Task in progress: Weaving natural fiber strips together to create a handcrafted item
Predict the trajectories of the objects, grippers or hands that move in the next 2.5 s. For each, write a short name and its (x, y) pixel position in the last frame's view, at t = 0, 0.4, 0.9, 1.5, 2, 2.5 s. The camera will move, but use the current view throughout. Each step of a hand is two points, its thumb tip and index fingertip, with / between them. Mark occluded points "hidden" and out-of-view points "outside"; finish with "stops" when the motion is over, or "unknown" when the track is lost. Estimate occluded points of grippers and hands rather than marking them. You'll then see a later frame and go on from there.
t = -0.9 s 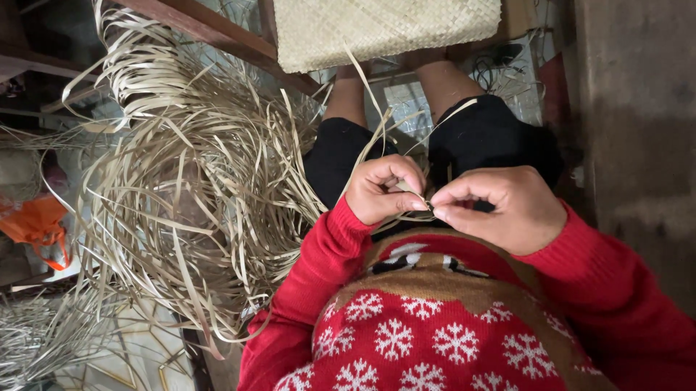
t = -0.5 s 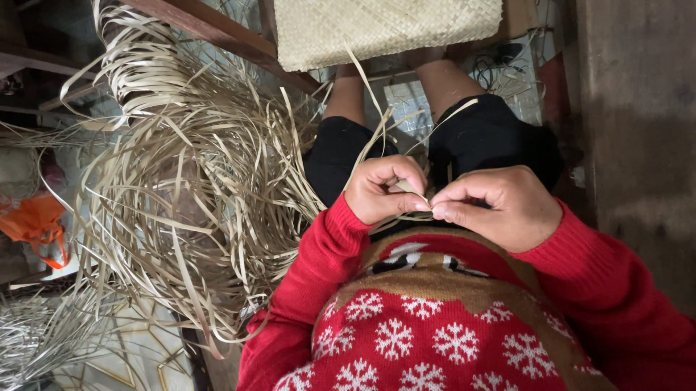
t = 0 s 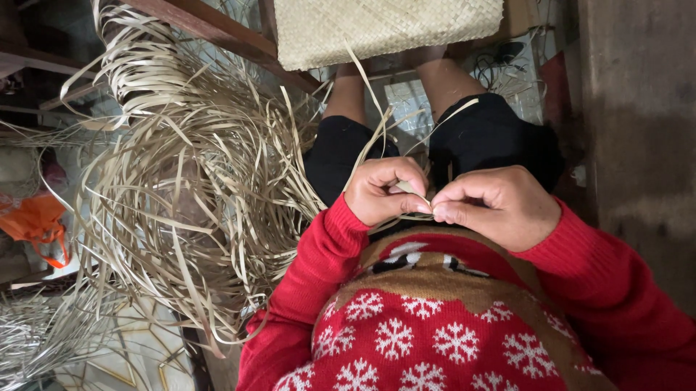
right hand: (439, 210)/(439, 216) (440, 209)/(440, 215) (441, 210)/(440, 216) (438, 208)/(440, 213) (439, 205)/(442, 210) (446, 201)/(444, 201)

